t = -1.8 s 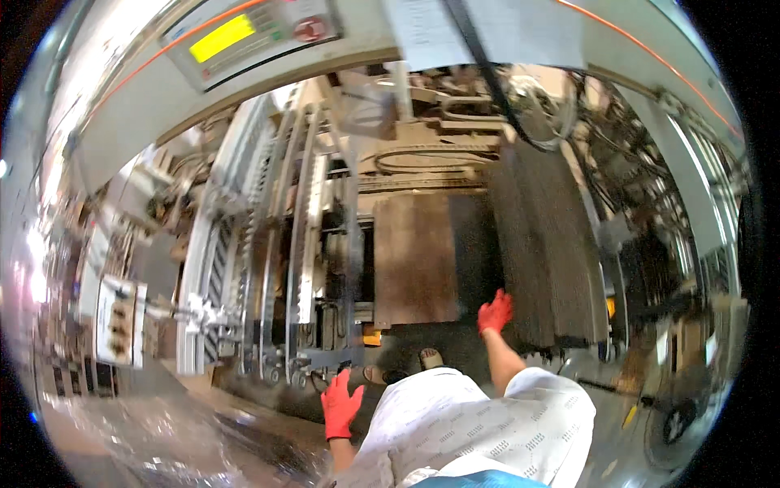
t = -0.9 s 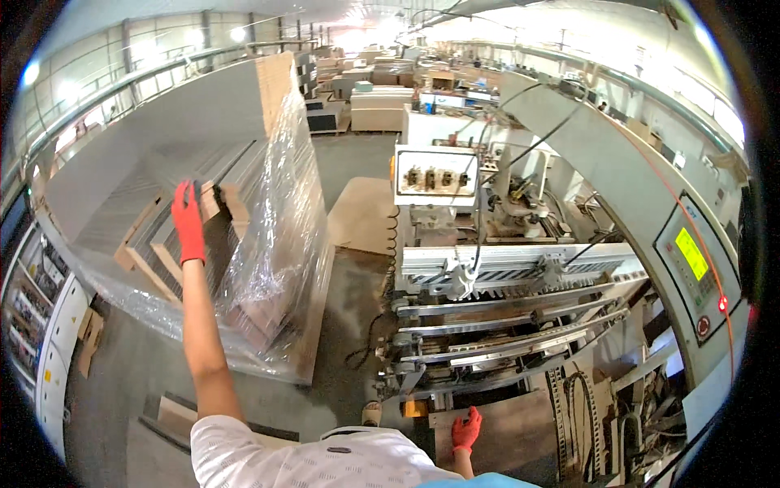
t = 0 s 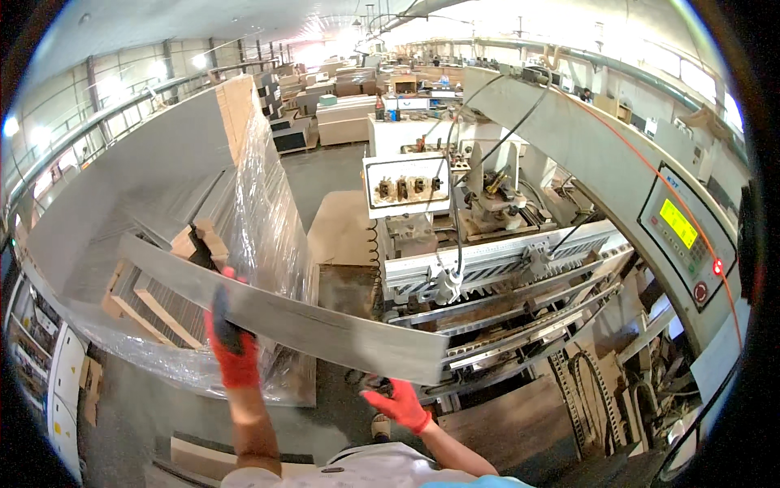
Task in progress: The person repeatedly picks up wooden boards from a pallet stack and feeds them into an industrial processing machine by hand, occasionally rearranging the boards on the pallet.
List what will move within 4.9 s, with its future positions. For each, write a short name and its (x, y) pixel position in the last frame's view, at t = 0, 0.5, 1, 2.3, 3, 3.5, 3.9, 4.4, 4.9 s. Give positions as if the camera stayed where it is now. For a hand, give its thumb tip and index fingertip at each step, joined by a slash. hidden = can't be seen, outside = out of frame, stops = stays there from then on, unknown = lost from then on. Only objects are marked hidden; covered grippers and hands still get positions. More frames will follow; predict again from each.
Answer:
long narrow grey wooden board: (278, 317) (385, 344) (425, 313) (429, 315) (424, 314) (423, 315) (425, 313) (429, 311) (477, 377)
left hand: (221, 297)/(218, 276) (220, 327)/(226, 310) (262, 341)/(264, 333) (287, 340)/(278, 330) (354, 337)/(347, 312) (358, 335)/(353, 311) unknown
right hand: (372, 395)/(374, 369) (488, 339)/(479, 340) (451, 309)/(465, 308) (468, 315)/(473, 309) (469, 339)/(470, 333) (469, 340)/(471, 336) (467, 339)/(469, 335) (405, 359)/(403, 354) (444, 378)/(436, 378)

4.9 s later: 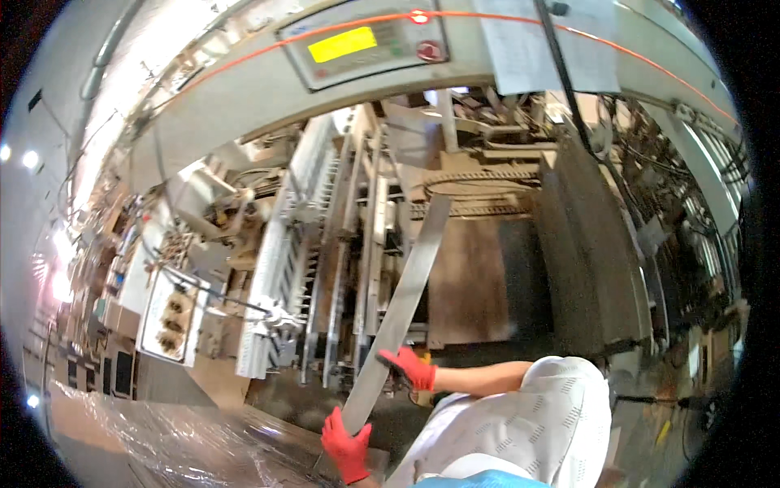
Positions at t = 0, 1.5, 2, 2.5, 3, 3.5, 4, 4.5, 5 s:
long narrow grey wooden board: (396, 320) (573, 271) (563, 267) hidden hidden hidden hidden hidden hidden
long narrow grey wooden board: outside outside outside outside outside outside outside (333, 349) (313, 337)
left hand: (367, 428)/(339, 413) (440, 416)/(425, 400) (415, 426)/(396, 413) outside outside outside outside/(275, 478) outside (306, 481)/(296, 481)
right hand: (383, 354)/(382, 358) (588, 340)/(604, 366) (561, 342)/(575, 354) (464, 337)/(460, 331) (458, 315)/(452, 319) (421, 388)/(410, 375) (352, 360)/(339, 369) (344, 283)/(346, 280) (324, 306)/(328, 292)

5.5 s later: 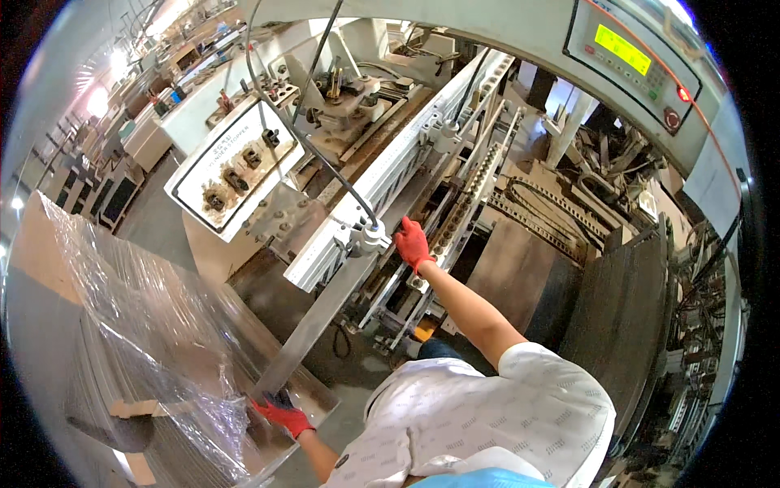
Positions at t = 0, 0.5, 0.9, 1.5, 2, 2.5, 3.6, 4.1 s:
long narrow grey wooden board: (362, 259) (364, 279) (324, 319) (329, 322) (324, 325) (333, 294) (534, 302) (606, 331)
left hand: (264, 402)/(251, 398) (278, 365)/(258, 369) (266, 377)/(250, 385) (267, 376)/(253, 380) (268, 376)/(250, 386) (288, 345)/(277, 343) (444, 397)/(434, 361) (528, 399)/(535, 369)
right hand: (400, 233)/(404, 225) (433, 221)/(431, 215) (366, 232)/(360, 226) (368, 234)/(362, 227) (365, 243)/(356, 235) (384, 253)/(374, 242) (512, 306)/(507, 303) (583, 344)/(599, 343)

